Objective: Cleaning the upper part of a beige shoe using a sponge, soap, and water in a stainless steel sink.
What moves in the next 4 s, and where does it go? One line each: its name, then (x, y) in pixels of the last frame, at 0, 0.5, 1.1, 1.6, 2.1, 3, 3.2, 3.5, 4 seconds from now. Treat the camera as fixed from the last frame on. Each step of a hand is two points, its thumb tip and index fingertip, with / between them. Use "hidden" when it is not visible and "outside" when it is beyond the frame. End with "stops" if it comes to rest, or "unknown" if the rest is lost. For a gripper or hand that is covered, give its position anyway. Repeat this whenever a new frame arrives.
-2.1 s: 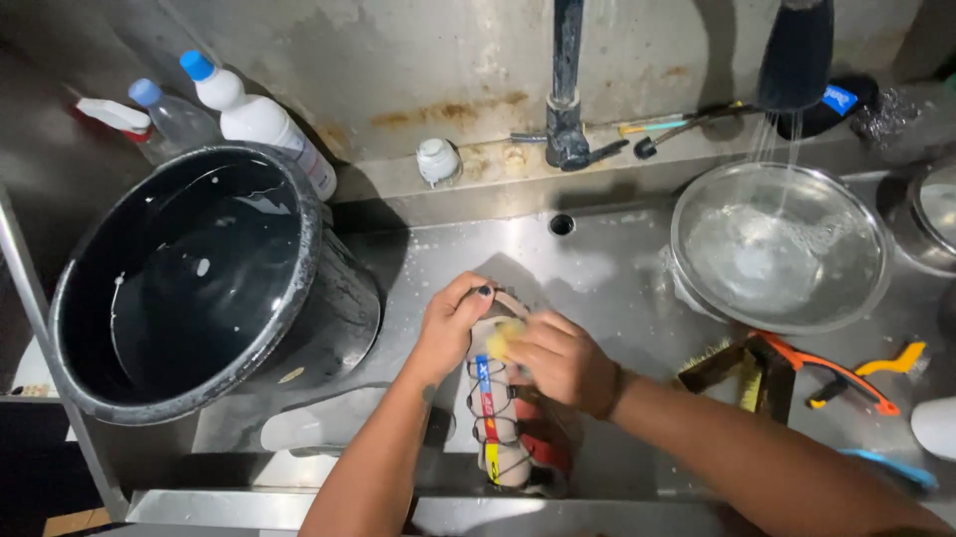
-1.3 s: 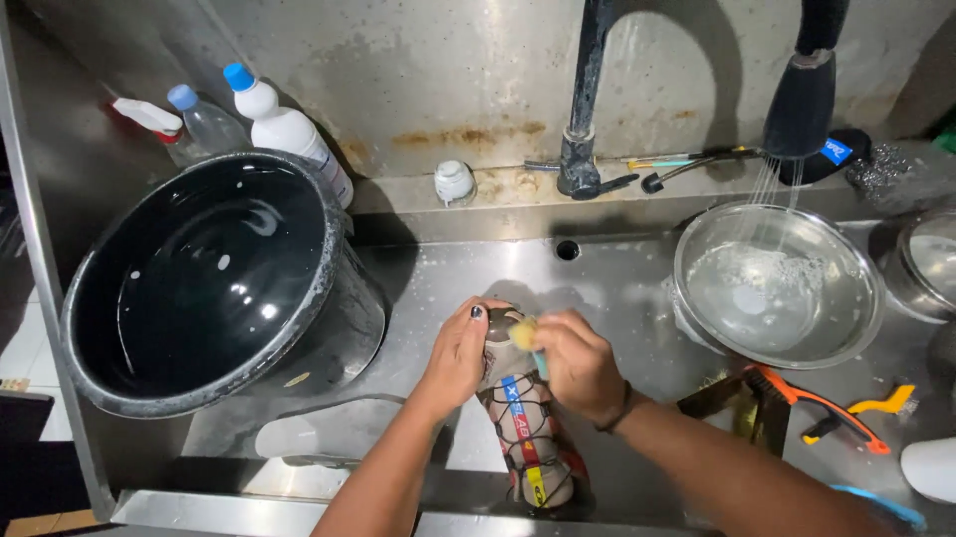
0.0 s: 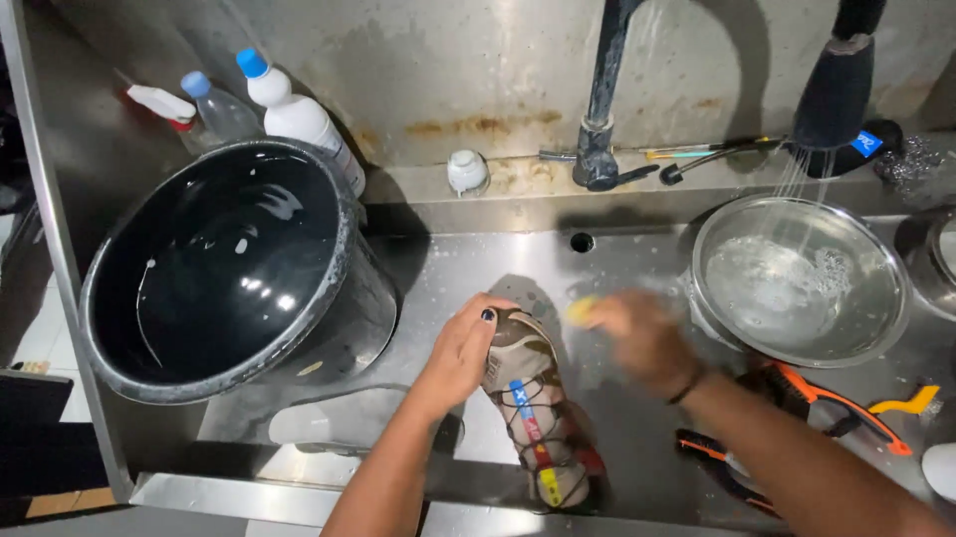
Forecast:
beige and red trail shoe: (535, 412) (563, 394) (616, 367) (564, 330) (568, 339) (525, 332) (544, 349) (554, 352) (508, 348)
yellow and green sponge: (583, 312) (671, 247) (529, 304) (533, 345) (531, 335) (747, 275) (687, 298) (602, 346) (547, 380)
left hand: (481, 312)/(515, 307) (507, 297)/(532, 308) (500, 276)/(516, 292) (479, 282)/(498, 297) (485, 288)/(505, 301) (473, 379)/(465, 350) (516, 417)/(496, 384) (568, 340)/(568, 290) (501, 331)/(489, 306)
right hand: (600, 325)/(588, 319) (694, 282)/(675, 257) (520, 320)/(533, 332) (536, 351)/(535, 354) (529, 353)/(529, 346) (773, 281)/(764, 287) (713, 299)/(700, 294) (631, 355)/(611, 348) (561, 388)/(544, 387)

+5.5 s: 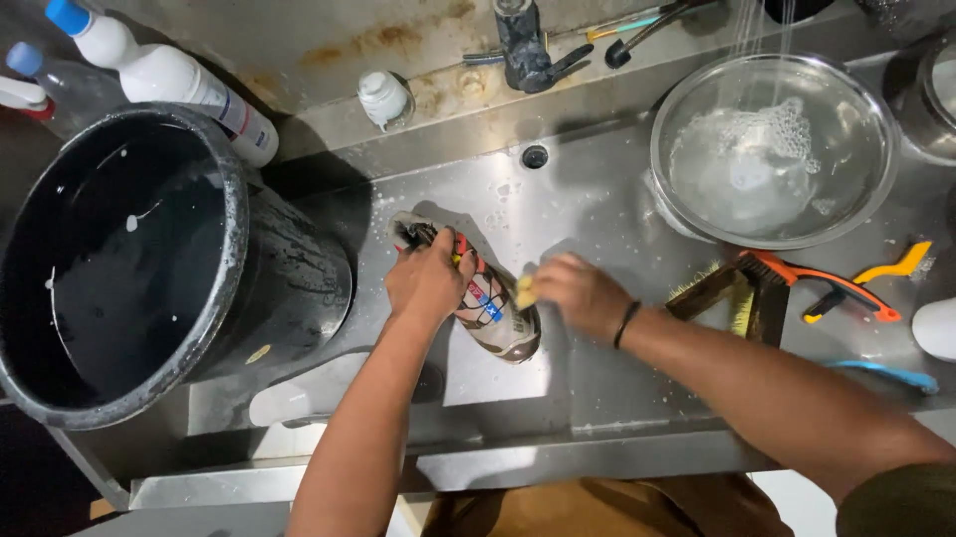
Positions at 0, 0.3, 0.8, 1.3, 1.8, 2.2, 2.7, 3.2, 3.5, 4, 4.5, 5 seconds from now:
beige and red trail shoe: (475, 291) (482, 283) (485, 283) (474, 299) (459, 315) (481, 297) stops
yellow and green sponge: (526, 291) (510, 323) (543, 272) (568, 243) (699, 160) (520, 300) (512, 301) (512, 345) (512, 325) (503, 357) (505, 350) (542, 272)
left hand: (469, 257)/(450, 256) (473, 248)/(456, 255) (471, 246)/(455, 247) (456, 280)/(441, 262) (428, 284)/(419, 301) (473, 263)/(462, 270) (468, 268)/(454, 271) (469, 269)/(455, 271) (470, 269)/(455, 270) (471, 271)/(456, 271) (472, 270)/(456, 270) (489, 271)/(421, 247)
right hand: (545, 290)/(531, 297) (520, 313)/(513, 324) (562, 270)/(553, 277) (573, 243)/(567, 228) (712, 167)/(694, 158) (533, 310)/(533, 314) (524, 309)/(514, 310) (517, 340)/(506, 348) (519, 327)/(511, 332) (521, 363)/(502, 363) (509, 363)/(504, 367) (551, 277)/(545, 280)

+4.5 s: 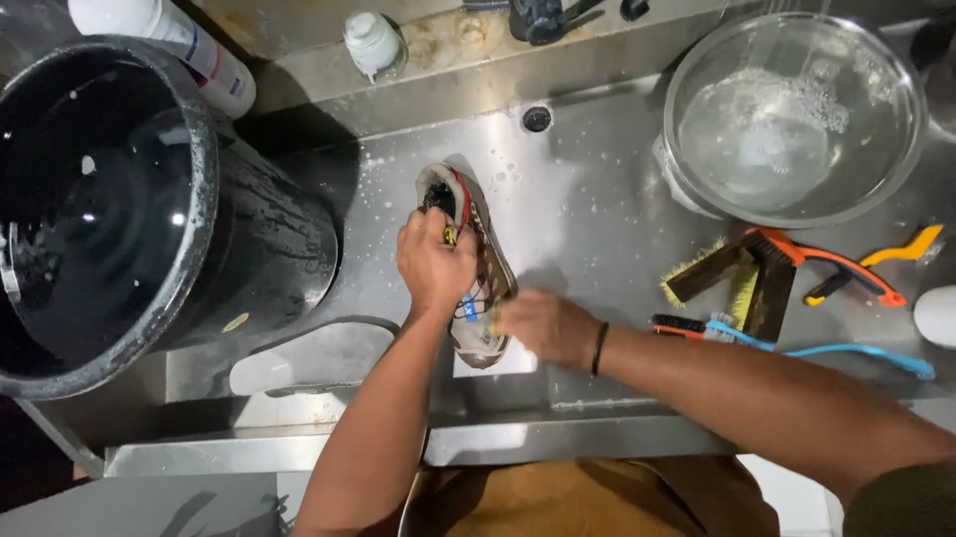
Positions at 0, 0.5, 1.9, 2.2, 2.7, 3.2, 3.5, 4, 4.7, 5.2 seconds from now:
beige and red trail shoe: (469, 268) (473, 267) (466, 231) (471, 231) (473, 235) (473, 228) (471, 227) (473, 228) (470, 221) (438, 232)
yellow and green sponge: (496, 318) (537, 242) (499, 259) (495, 266) (496, 273) (473, 316) (466, 315) (496, 263) (541, 255) (551, 267)
left hand: (464, 234)/(448, 233) (483, 235)/(411, 207) (474, 251)/(423, 214) (477, 256)/(427, 214) (478, 258)/(429, 216) (476, 252)/(427, 209) (475, 250)/(427, 207) (478, 246)/(429, 204) (501, 323)/(478, 244) (446, 341)/(415, 256)
right hand: (500, 332)/(495, 335) (547, 244)/(540, 248) (515, 252)/(500, 260) (513, 267)/(496, 271) (515, 276)/(494, 284) (487, 323)/(478, 324) (485, 321)/(474, 323) (496, 270)/(492, 266) (562, 248)/(545, 255) (558, 285)/(562, 260)

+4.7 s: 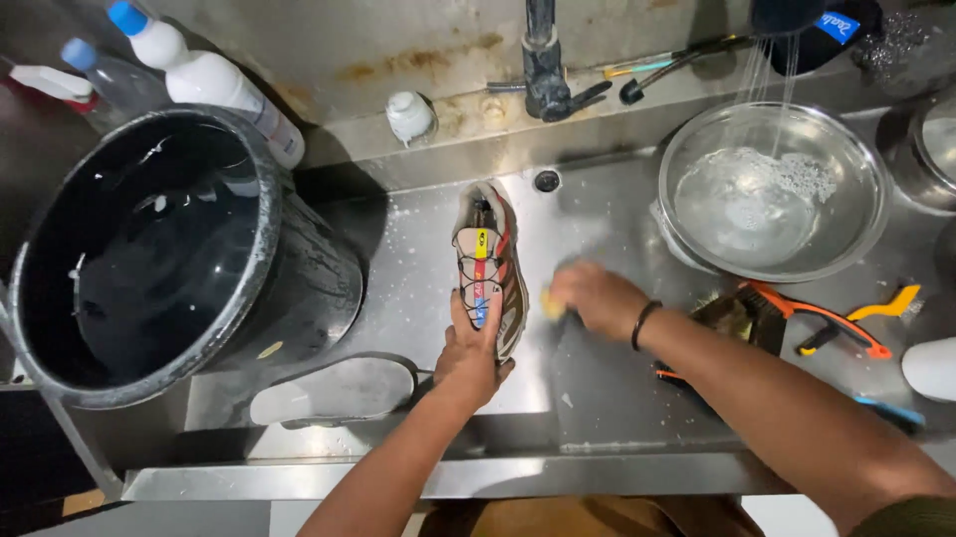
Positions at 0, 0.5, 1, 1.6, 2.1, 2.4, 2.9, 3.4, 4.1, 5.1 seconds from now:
beige and red trail shoe: (487, 272) (458, 280) (480, 283) (479, 273) (473, 263) (455, 252) (445, 250) (475, 259) (523, 295) (520, 296)
yellow and green sponge: (551, 304) (560, 316) (619, 252) (689, 348) (683, 350) (683, 350) (683, 350) (683, 350) (683, 350) (690, 312)
white pump bottle with black top: (932, 370) (932, 370) (932, 370) (932, 370) outside outside (563, 366) (548, 336) (955, 339) (909, 365)
left hand: (513, 367)/(493, 293) (462, 383)/(436, 302) (476, 376)/(474, 307) (494, 328)/(439, 282) (472, 283)/(478, 257) (445, 290)/(429, 261) (443, 280)/(417, 267) (459, 290)/(452, 274) (505, 312)/(507, 293) (505, 306)/(475, 300)
right hand: (571, 299)/(555, 305) (567, 334)/(571, 310) (633, 269)/(622, 247) (705, 347)/(676, 313) outside outside (505, 327)/(482, 286) (514, 282)/(507, 229) outside (640, 348)/(683, 321)

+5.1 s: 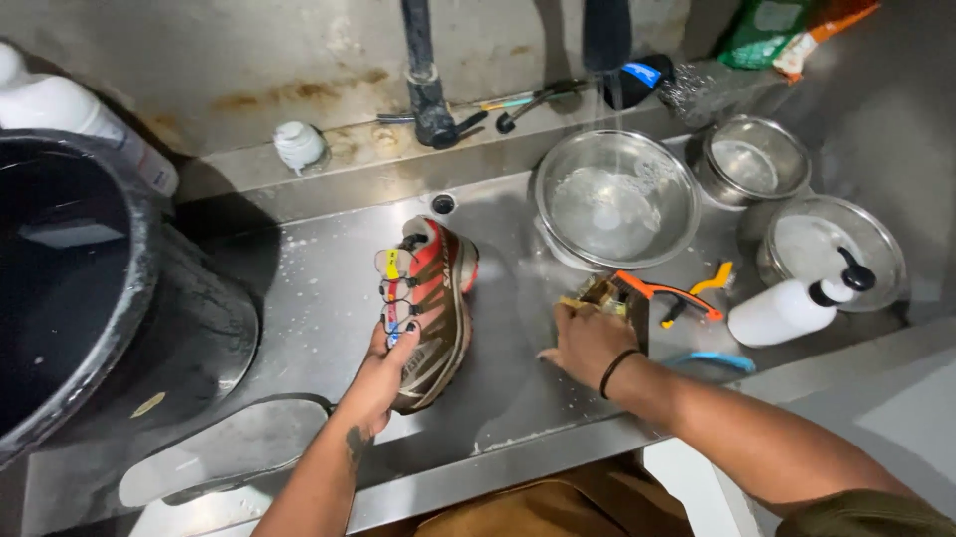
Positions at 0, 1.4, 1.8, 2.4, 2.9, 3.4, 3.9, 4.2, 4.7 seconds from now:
beige and red trail shoe: (429, 310) (402, 307) (391, 308) (387, 300) (387, 294) (402, 311) (393, 302) stops
yellow and green sponge: (577, 307) (509, 234) (415, 342) (397, 319) (400, 318) (434, 321) (403, 361) (402, 360) (411, 364)
left hand: (416, 319)/(385, 323) (338, 336)/(345, 318) (309, 325)/(320, 316) (330, 351)/(338, 341) (336, 350)/(340, 339) (370, 351)/(359, 356) (386, 328)/(364, 344) (384, 330)/(366, 345) (387, 321)/(364, 342)
right hand: (542, 349)/(573, 319) (541, 256)/(530, 231) (429, 350)/(416, 347) (416, 327)/(408, 319) (416, 328)/(408, 325) (438, 316)/(439, 312) (415, 366)/(411, 375) (419, 355)/(408, 367) (430, 366)/(423, 373)

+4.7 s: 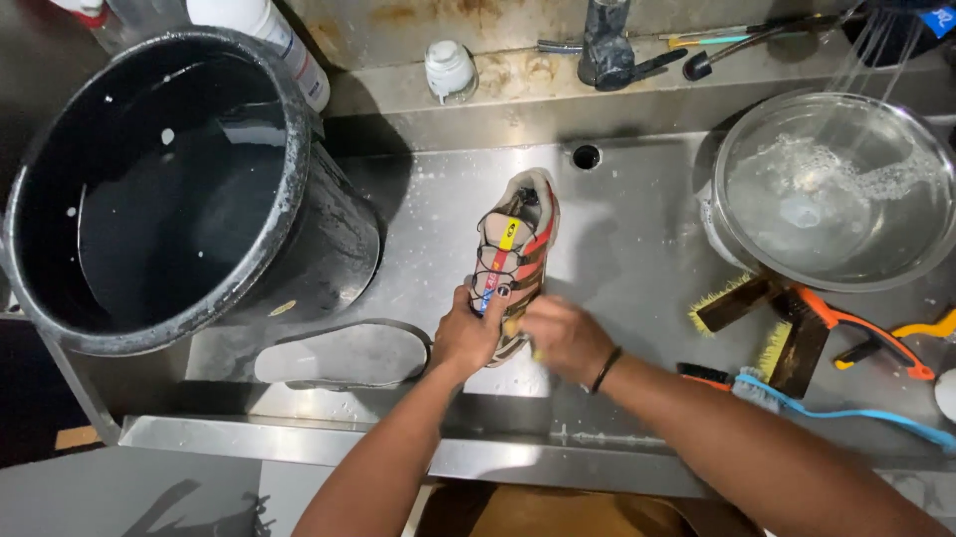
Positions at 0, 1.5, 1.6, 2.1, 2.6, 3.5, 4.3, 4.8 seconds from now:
beige and red trail shoe: (515, 261) (508, 270) (509, 275) (505, 288) (493, 292) (494, 311) (489, 309) (520, 290)
yellow and green sponge: (514, 325) (567, 266) (590, 295) (609, 320) (526, 273) (473, 326) (489, 265) (524, 318)
left hand: (503, 281)/(474, 292) (476, 274)/(488, 304) (478, 266)/(495, 307) (467, 284)/(510, 342) (456, 289)/(502, 347) (463, 319)/(466, 361) (463, 302)/(471, 342) (482, 302)/(482, 325)
right hand: (533, 331)/(523, 335) (584, 259)/(584, 272) (619, 257)/(615, 286) (702, 371)/(715, 395) (547, 271)/(526, 274) (483, 335)/(475, 338) (499, 271)/(482, 276) (545, 324)/(515, 331)

